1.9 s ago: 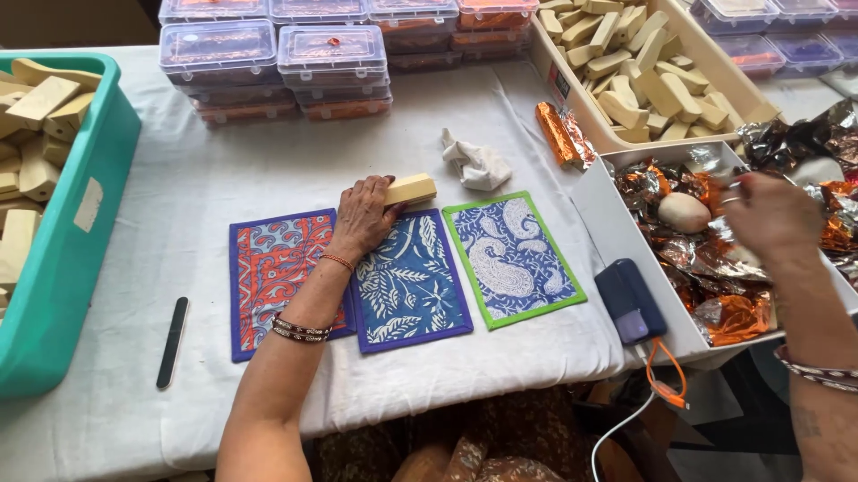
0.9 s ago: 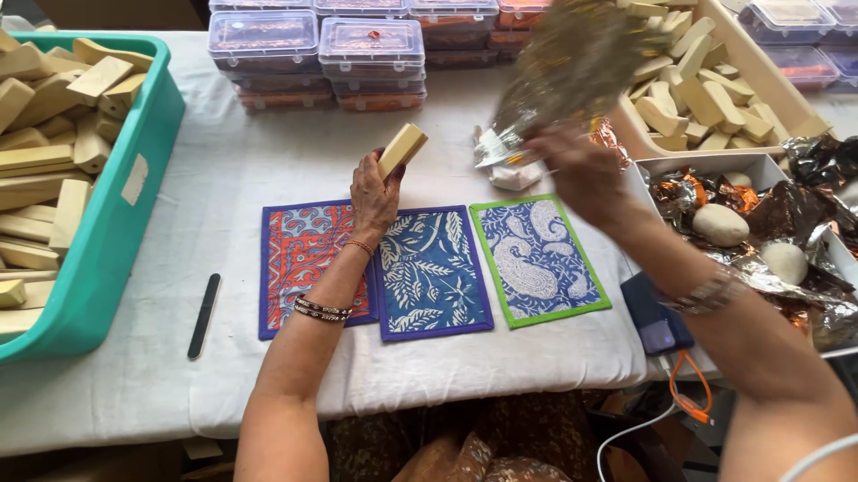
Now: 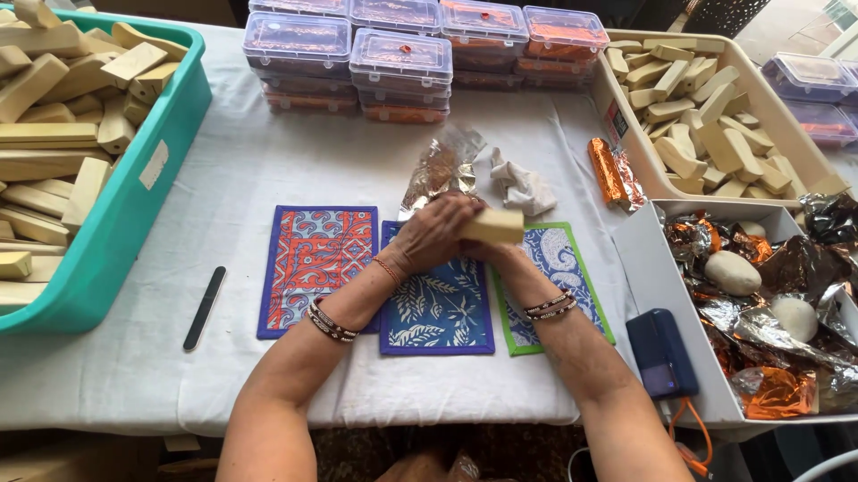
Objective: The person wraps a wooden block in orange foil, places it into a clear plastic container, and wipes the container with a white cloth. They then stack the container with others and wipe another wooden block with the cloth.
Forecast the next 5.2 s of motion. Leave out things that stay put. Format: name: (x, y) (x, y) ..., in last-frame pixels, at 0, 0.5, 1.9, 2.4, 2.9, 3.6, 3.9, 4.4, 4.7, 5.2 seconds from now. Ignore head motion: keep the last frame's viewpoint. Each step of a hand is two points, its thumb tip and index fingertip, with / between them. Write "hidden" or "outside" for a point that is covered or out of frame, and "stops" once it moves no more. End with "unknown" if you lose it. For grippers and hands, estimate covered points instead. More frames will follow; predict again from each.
wooden block: (488, 225) (444, 185) (446, 197) stops
left hand: (470, 236)/(481, 201) (442, 199)/(426, 179) (434, 207)/(430, 194) (426, 208)/(424, 197) (429, 201)/(424, 182) (434, 215)/(436, 200) (434, 213)/(436, 200) (435, 190)/(428, 190) (430, 184)/(418, 190) (445, 211)/(445, 190)
right hand: (448, 229)/(444, 204) (470, 203)/(459, 203) (441, 218)/(444, 186) (463, 218)/(445, 185) (461, 217)/(444, 187) (482, 178)/(471, 180) (465, 196)/(460, 192) (457, 202)/(454, 187) (468, 201)/(456, 189) (462, 194)/(460, 190)

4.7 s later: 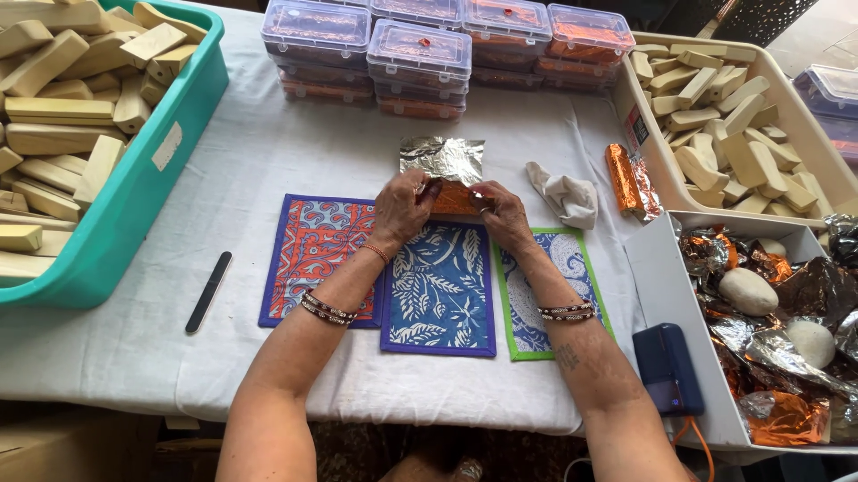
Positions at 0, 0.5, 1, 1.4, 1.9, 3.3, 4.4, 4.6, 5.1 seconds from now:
orange foil sheet: (444, 171) (445, 166) (451, 166) (443, 175) (446, 177) (449, 189) (454, 200) stops
left hand: (440, 185)/(428, 190) (454, 213)/(456, 192) (449, 218)/(455, 192) (440, 208)/(445, 188) (437, 201)/(433, 183) (440, 208)/(434, 184) (443, 195)/(442, 188) (444, 207)/(440, 186) (436, 210)/(438, 175)
right hand: (478, 204)/(466, 190) (473, 196)/(471, 192) (474, 199)/(474, 183) (462, 211)/(463, 190) (467, 195)/(463, 187) (468, 210)/(474, 189) (472, 193)/(474, 193) (477, 188)/(478, 184) (477, 188)/(476, 184)

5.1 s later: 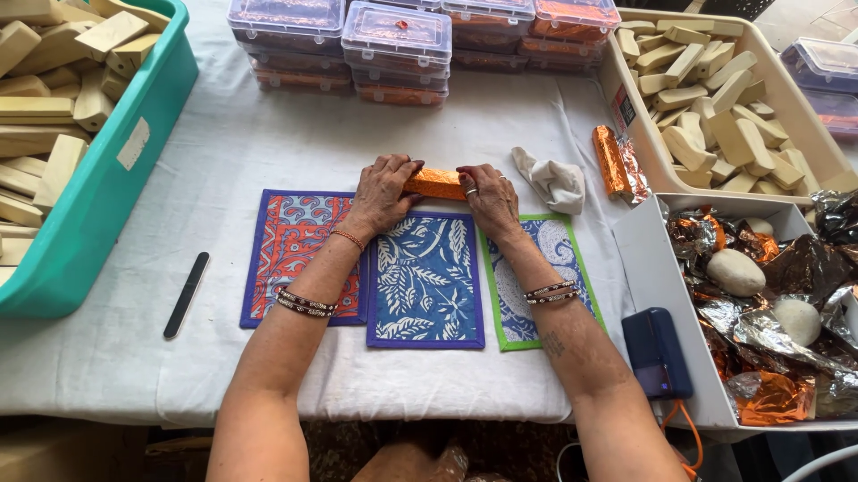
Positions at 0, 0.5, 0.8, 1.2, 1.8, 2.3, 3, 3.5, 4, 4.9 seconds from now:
wooden block: (436, 183) (434, 183) (430, 182) (428, 184) (430, 192) (430, 186) (439, 178) (439, 179) (530, 130) (473, 145)
orange foil sheet: (436, 183) (434, 183) (430, 182) (428, 184) (430, 192) (430, 186) (439, 178) (439, 179) (530, 130) (473, 145)
left hand: (419, 199)/(420, 162) (418, 198)/(418, 164) (420, 191)/(416, 165) (417, 198)/(416, 170) (423, 188)/(411, 173) (422, 183)/(413, 157) (413, 188)/(423, 166) (413, 185)/(421, 163) (423, 183)/(415, 141) (419, 181)/(414, 147)
right hand: (460, 174)/(459, 171) (452, 202)/(452, 175) (457, 193)/(455, 172) (458, 188)/(454, 173) (462, 176)/(463, 178) (468, 178)/(461, 172) (458, 187)/(461, 168) (461, 196)/(455, 170) (543, 163)/(544, 151) (497, 165)/(503, 149)

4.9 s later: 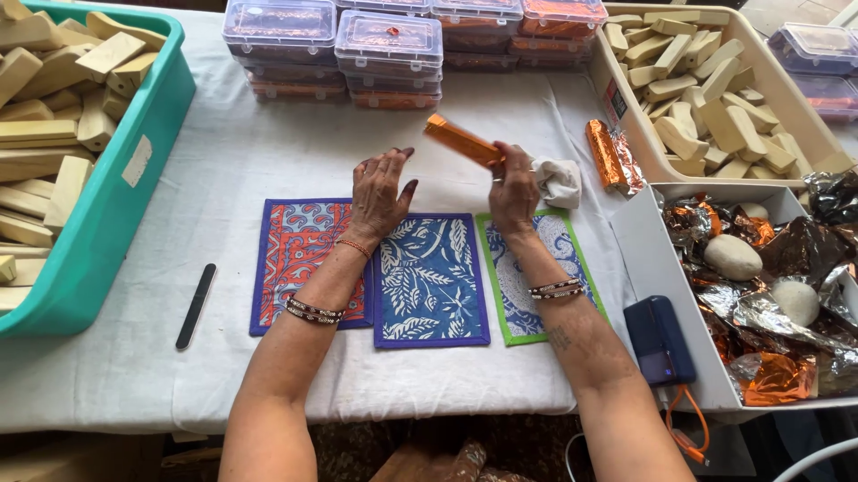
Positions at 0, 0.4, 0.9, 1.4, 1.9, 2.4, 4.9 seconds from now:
wooden block: (465, 143) (565, 114) (585, 140) (583, 150) stops
orange foil sheet: (465, 143) (565, 114) (585, 140) (583, 150) stops
white cloth: (558, 182) (558, 182) (558, 182) (505, 173) (469, 147) (410, 186) (446, 213)
left hand: (416, 183)/(409, 150) (417, 197)/(417, 167) (416, 198)/(415, 177) stops
right hand: (491, 163)/(496, 146) (577, 135)/(581, 139) (588, 149)/(612, 148) (568, 142)/(586, 141) (511, 152)/(516, 146) (423, 211)/(419, 188) (434, 202)/(429, 184)

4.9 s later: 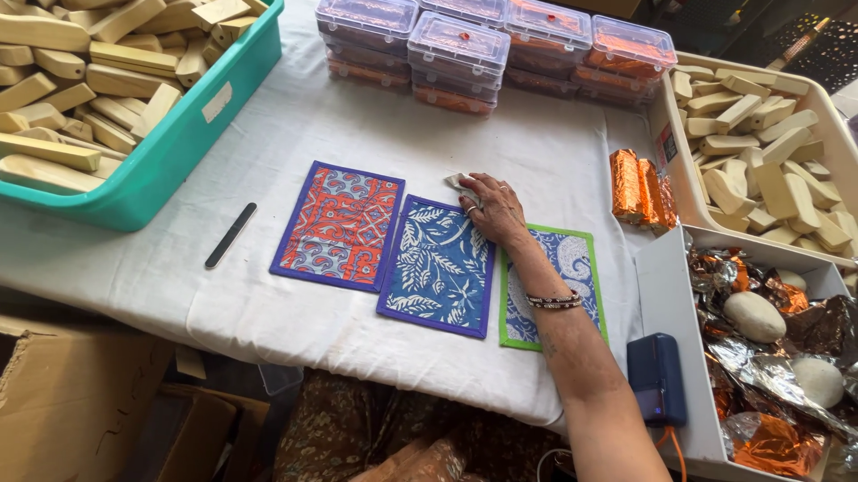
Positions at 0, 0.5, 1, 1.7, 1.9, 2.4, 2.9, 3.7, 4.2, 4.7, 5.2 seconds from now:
white cloth: (460, 186) (461, 186) (459, 187) (563, 150) (449, 164) (541, 150) (598, 151) (513, 157) (472, 161) (500, 154) (465, 168)
clear plastic container: hidden hidden hidden (485, 173) (495, 177) (487, 167) (507, 178) (480, 182) (492, 182) (473, 193) (490, 189)
right hand: (463, 199)/(463, 182) (463, 200)/(462, 184) (465, 199)/(462, 185) (556, 161)/(560, 152) (462, 179)/(459, 151) (535, 166)/(543, 148) (586, 166)/(593, 149) (522, 171)/(519, 160) (477, 175)/(476, 158) (489, 164)/(493, 142) (462, 185)/(469, 160)

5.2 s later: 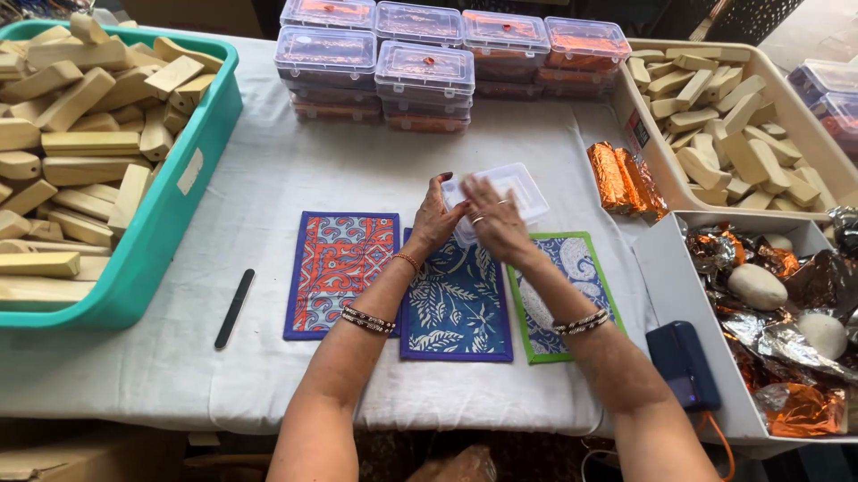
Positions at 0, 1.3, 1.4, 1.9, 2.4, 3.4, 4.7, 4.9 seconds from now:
white cloth: (469, 185) (482, 166) (513, 157) (533, 157) (498, 184) (461, 173) (523, 184) (534, 164)
clear plastic container: (496, 201) (495, 203) (490, 203) (493, 208) (463, 155) (496, 195) (483, 182) (499, 207)
left hand: (469, 203)/(447, 175) (478, 207)/(452, 176) (478, 207)/(452, 174) (467, 195)/(452, 167) (465, 193)/(441, 163) (471, 199)/(452, 168) (451, 182)/(430, 161) (467, 197)/(453, 173)
right hand: (471, 203)/(471, 176) (487, 188)/(479, 166) (514, 178)/(509, 159) (546, 166)/(542, 163) (495, 183)/(496, 165) (469, 199)/(465, 168) (546, 170)/(520, 161) (554, 167)/(530, 155)

